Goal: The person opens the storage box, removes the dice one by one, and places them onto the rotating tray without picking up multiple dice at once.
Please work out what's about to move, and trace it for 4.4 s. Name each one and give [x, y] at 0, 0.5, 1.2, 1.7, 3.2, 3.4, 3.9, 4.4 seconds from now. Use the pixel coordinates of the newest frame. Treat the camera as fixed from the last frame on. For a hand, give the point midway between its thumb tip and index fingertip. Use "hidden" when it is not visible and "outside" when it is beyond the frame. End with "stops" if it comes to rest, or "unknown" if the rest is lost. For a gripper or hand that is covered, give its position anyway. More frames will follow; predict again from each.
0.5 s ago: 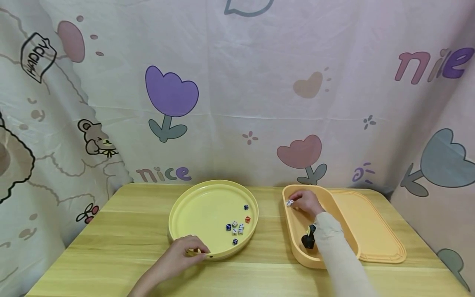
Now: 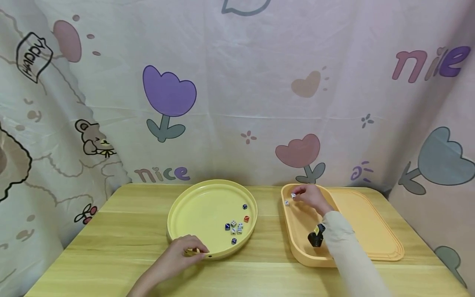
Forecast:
small white die: [294, 196] [292, 190] [264, 200] [249, 210] [219, 202] stops
right hand: [290, 199] [287, 193] [261, 204] [245, 213] [239, 206] [239, 206] [239, 206] [263, 185]

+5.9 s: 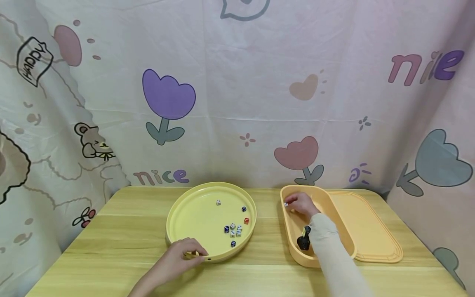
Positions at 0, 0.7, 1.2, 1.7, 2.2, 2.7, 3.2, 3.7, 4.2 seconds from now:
small white die: [286, 205] [286, 205] [286, 201] [282, 192] [257, 198] [241, 210] [240, 212] [240, 223] [240, 223]
right hand: [283, 208] [283, 209] [282, 204] [277, 195] [252, 202] [236, 213] stops

